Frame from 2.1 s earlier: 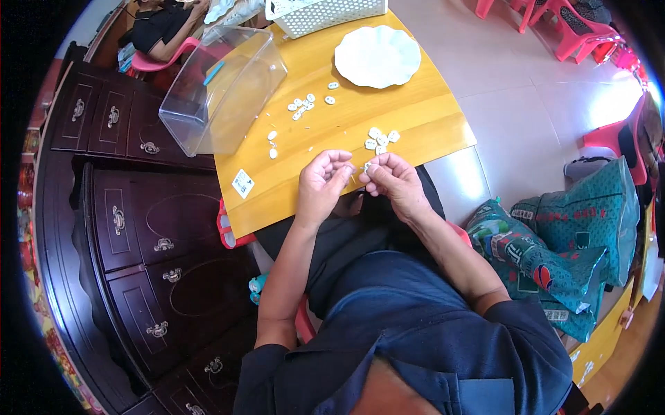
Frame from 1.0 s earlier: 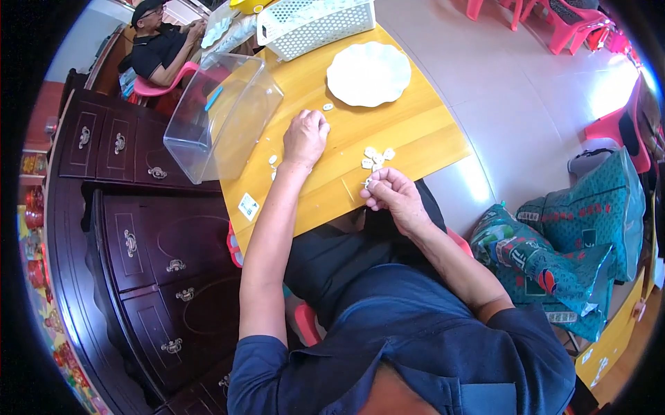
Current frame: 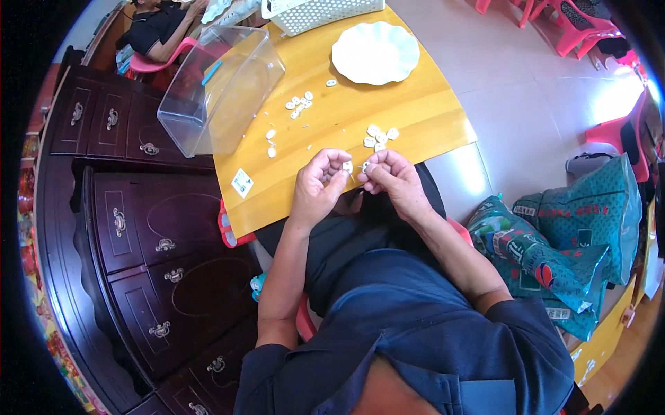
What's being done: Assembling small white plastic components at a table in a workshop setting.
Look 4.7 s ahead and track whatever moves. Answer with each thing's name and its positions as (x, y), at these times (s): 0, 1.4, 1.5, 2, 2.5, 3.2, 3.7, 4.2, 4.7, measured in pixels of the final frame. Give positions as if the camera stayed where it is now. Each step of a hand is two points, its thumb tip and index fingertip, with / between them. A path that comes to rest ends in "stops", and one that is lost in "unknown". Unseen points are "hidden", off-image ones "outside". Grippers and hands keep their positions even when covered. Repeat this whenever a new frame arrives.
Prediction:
white oval two-hole plastic cover: (347, 167) (352, 176) (344, 173) (349, 173) (355, 175) (360, 172) (360, 173) (362, 172) (357, 156)
left hand: (347, 169)/(347, 159) (349, 176)/(353, 170) (339, 172)/(344, 164) (346, 174)/(348, 164) (350, 174)/(354, 165) (366, 179)/(361, 159) (365, 180)/(363, 164) (367, 175)/(365, 164) (360, 162)/(355, 156)
right hand: (371, 165)/(369, 163) (375, 164)/(372, 162) (371, 168)/(369, 166) (366, 173)/(365, 172) (363, 175)/(359, 173) (367, 166)/(363, 171) (371, 165)/(361, 173) (373, 164)/(363, 173) (397, 148)/(397, 147)

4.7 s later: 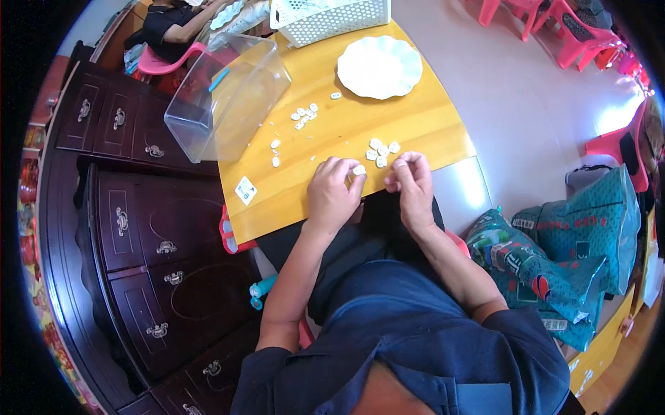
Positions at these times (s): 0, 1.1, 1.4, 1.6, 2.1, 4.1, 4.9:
small white plastic base piece: (359, 171) (384, 161) stops
white oval two-hole plastic cover: (359, 169) (384, 161) stops
small white plastic base piece: (298, 126) (328, 150) (338, 158) (361, 180) (362, 188) stops
left hand: (361, 175)/(356, 168) (296, 126)/(294, 125) (338, 159)/(337, 157) (361, 182)/(361, 179) (338, 177)/(339, 170) (332, 165)/(336, 162) (351, 182)/(348, 172)
right hand: (397, 162)/(397, 161) (379, 174)/(380, 176) (376, 176)/(374, 178) (375, 176)/(368, 182) (369, 186)/(368, 181) (365, 186)/(365, 184) (363, 188)/(362, 185)

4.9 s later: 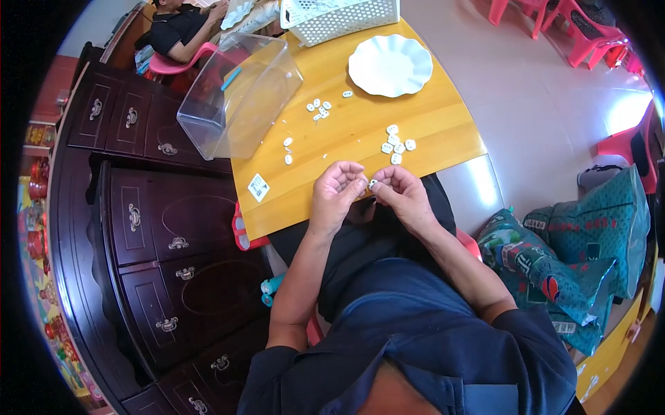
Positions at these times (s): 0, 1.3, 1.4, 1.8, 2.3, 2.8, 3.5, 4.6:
small white plastic base piece: (372, 184) (376, 188) (375, 188) (377, 185) (375, 184) (390, 172) (386, 162) (399, 162)
white oval two-hole plastic cover: (288, 159) (288, 159) (288, 159) (288, 159) (289, 161) (372, 180) hidden (383, 176)
left hand: (363, 178)/(361, 169) (369, 183)/(365, 174) (369, 184)/(365, 175) (322, 170)/(320, 162) (291, 164)/(286, 159) (369, 183)/(367, 177) (401, 206)/(400, 199) (378, 180)/(376, 168)
right hand: (375, 185)/(375, 182) (377, 189)/(376, 184) (376, 188)/(376, 185) (378, 185)/(379, 183) (376, 185)/(377, 183) (393, 173)/(393, 168) (388, 160)/(385, 157) (402, 164)/(401, 160)

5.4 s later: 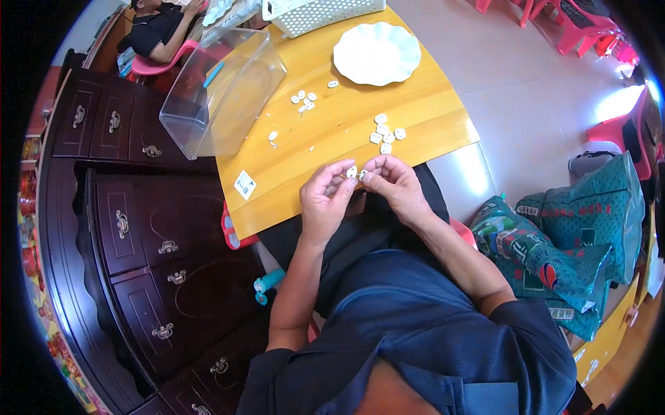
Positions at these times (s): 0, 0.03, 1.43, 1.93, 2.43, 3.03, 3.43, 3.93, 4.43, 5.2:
small white plastic base piece: (363, 175) (363, 175) (363, 177) (365, 179) (367, 178) (404, 148) (404, 145) (404, 142) stops
white oval two-hole plastic cover: (351, 172) (351, 172) (361, 176) (363, 177) (365, 177) (404, 148) (403, 145) (403, 142) stops
small white plastic base piece: (302, 109) (302, 109) (302, 109) (302, 109) (302, 109) (302, 109) (301, 106) hidden hidden (381, 168)
left hand: (352, 180)/(350, 163) (352, 179)/(349, 162) (364, 184)/(362, 166) (367, 181)/(366, 168) (369, 180)/(365, 168) (304, 139)/(302, 125) (311, 120)/(311, 110) (327, 124)/(324, 123) (357, 147)/(357, 148) (311, 128)/(309, 128)
right hand: (367, 176)/(367, 170) (367, 176)/(366, 171) (372, 169)/(365, 177) (373, 173)/(368, 180) (377, 171)/(372, 179) (408, 142)/(417, 147) (409, 134)/(422, 139) (411, 135)/(425, 139) (387, 155)/(388, 150) (386, 164)/(387, 165)

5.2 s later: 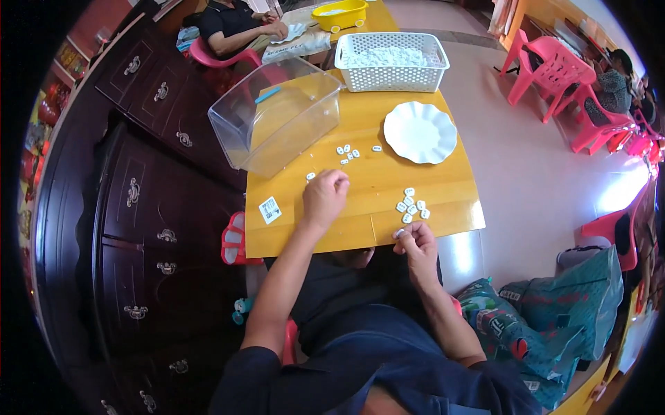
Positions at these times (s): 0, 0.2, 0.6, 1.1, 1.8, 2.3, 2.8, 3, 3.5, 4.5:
small white plastic base piece: (399, 233) (401, 233) (394, 232) (392, 233) hidden hidden (386, 241) stops
left hand: (347, 181)/(345, 180) (340, 168)/(337, 169) (338, 166)/(333, 167) (337, 176)/(335, 173) (388, 240)/(383, 238) (383, 246)/(382, 244) (372, 234)/(372, 234) (373, 237)/(373, 237) (376, 240)/(375, 240) (305, 174)/(302, 169)
right hand: (404, 231)/(404, 232) (401, 232)/(401, 231) (397, 231)/(393, 230) (395, 232)/(392, 230) (397, 238)/(390, 244) (392, 244)/(389, 247) (390, 241)/(387, 233) (387, 242)/(389, 236) (386, 244)/(390, 240) (387, 240)/(395, 238)

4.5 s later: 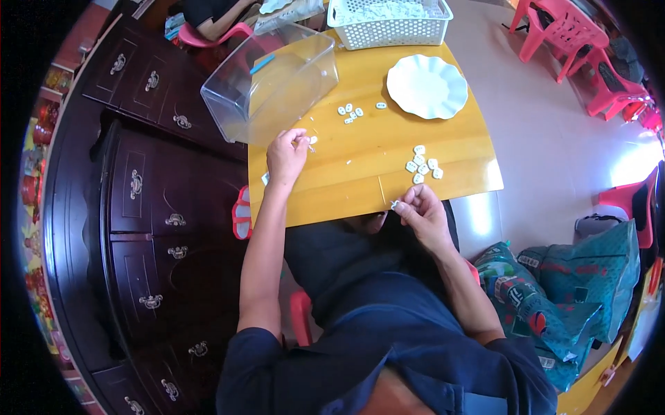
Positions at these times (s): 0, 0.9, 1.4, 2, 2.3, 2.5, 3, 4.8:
small white plastic base piece: (395, 205) (395, 204) (394, 203) (400, 194) (414, 186) (420, 186) (414, 187) (402, 198)
white oval two-hole plastic cover: (313, 140) (363, 171) (383, 192) (383, 194) (417, 229) (420, 228) (405, 221) (387, 188)
left hand: (308, 138)/(305, 133) (363, 173)/(366, 163) (380, 199)/(386, 184) (383, 199)/(383, 188) (417, 233)/(418, 219) (421, 230)/(420, 223) (401, 221)/(407, 212) (384, 196)/(389, 181)
right hand: (399, 203)/(408, 200) (399, 204)/(399, 199) (398, 203)/(398, 198) (405, 195)/(405, 191) (420, 188)/(420, 183) (425, 186)/(425, 182) (419, 188)/(418, 183) (408, 196)/(406, 194)

